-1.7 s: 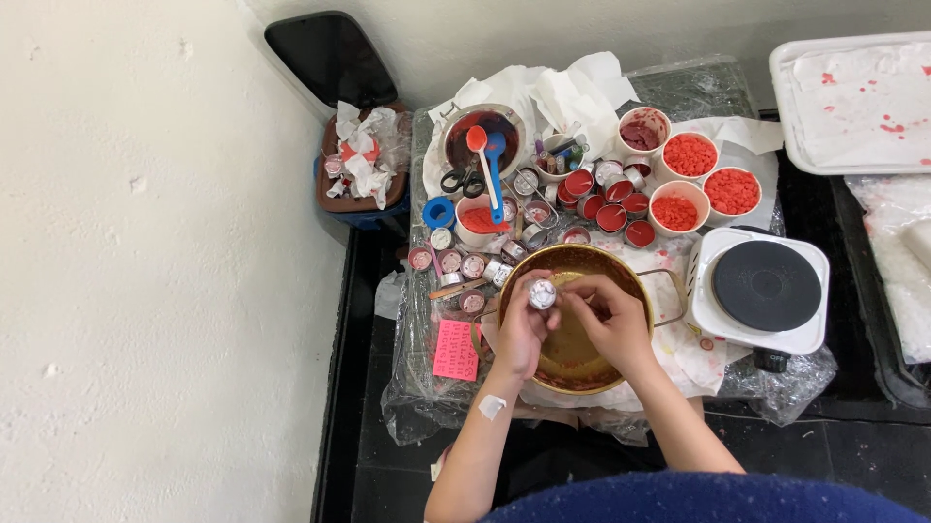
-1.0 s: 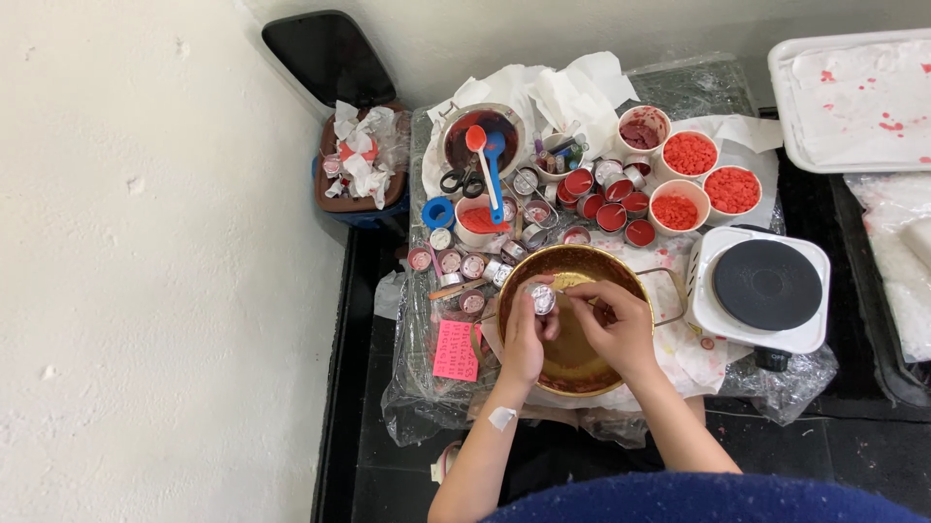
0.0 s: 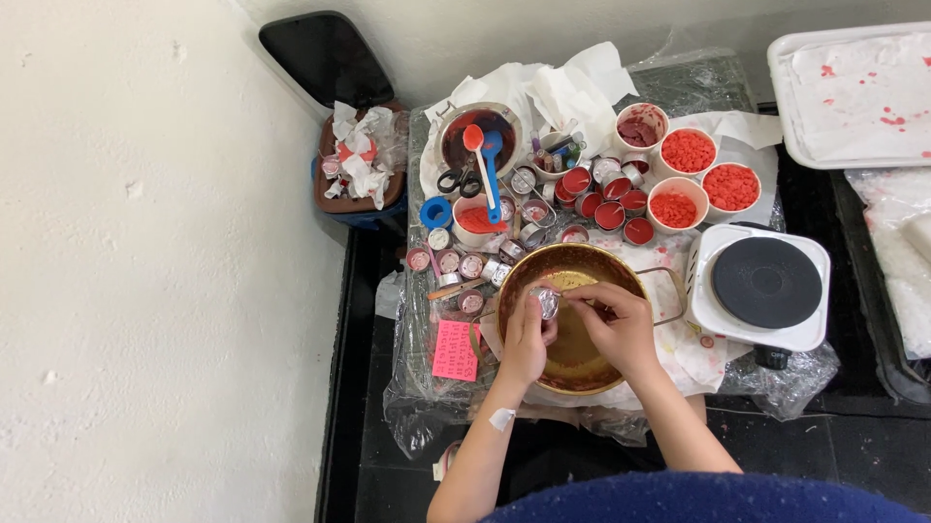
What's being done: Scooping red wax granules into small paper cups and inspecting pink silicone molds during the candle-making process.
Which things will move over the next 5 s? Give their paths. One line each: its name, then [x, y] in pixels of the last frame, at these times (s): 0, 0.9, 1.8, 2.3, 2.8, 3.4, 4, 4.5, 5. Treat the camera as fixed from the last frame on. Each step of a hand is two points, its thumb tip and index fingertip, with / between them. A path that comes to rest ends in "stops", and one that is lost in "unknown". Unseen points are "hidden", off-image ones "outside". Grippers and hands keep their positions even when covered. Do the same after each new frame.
red tealight candle in a silver tin: [544, 304] [543, 305] [546, 306] [546, 303] [541, 298] [544, 301] [551, 307] [543, 284] [551, 286]
left hand: [528, 296]/[556, 292] [523, 294]/[556, 295] [528, 295]/[562, 296] [524, 291]/[559, 290] [521, 291]/[551, 278] [528, 292]/[558, 282] [544, 296]/[565, 295] [547, 298]/[538, 262] [559, 303]/[545, 268]

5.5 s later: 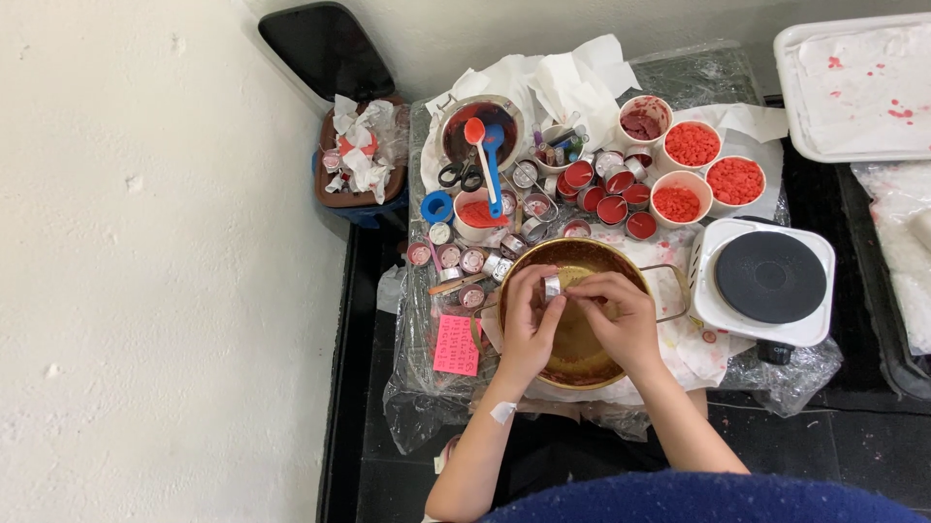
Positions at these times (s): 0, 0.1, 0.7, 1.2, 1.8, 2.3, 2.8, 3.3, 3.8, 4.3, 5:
left hand: [562, 299]/[554, 269] [563, 299]/[553, 269] [564, 299]/[556, 278] [562, 299]/[548, 260] [566, 298]/[557, 260] [567, 297]/[562, 271] [577, 303]/[560, 272] [578, 306]/[551, 271] [567, 311]/[552, 278] [572, 305]/[534, 263] [567, 303]/[517, 256]
right hand: [578, 301]/[573, 290] [578, 303]/[571, 293] [578, 302]/[575, 293] [581, 293]/[579, 282] [581, 297]/[574, 284] [585, 292]/[582, 282] [584, 300]/[574, 289] [592, 281]/[593, 273] [591, 279]/[587, 275] [578, 293]/[577, 290] [583, 285]/[582, 276]

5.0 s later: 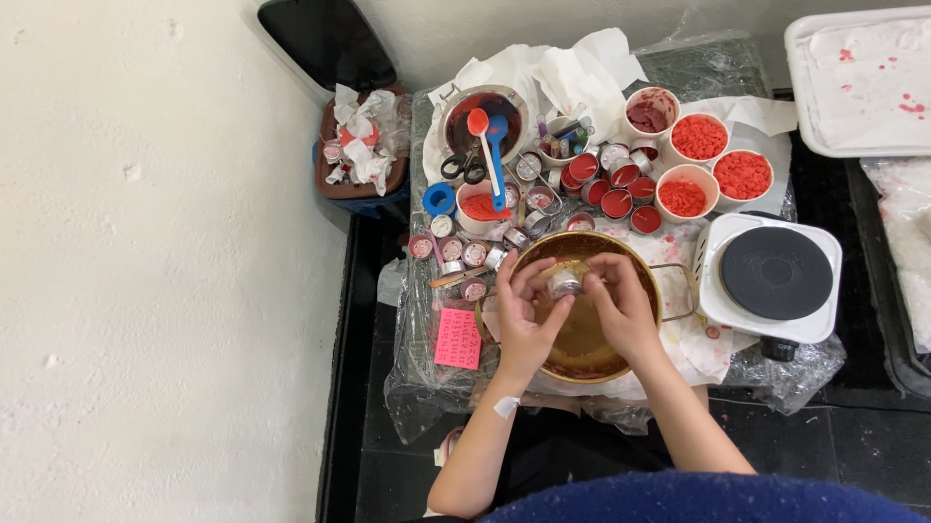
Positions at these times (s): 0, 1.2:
left hand: [571, 299]/[521, 252] [575, 305]/[559, 271]

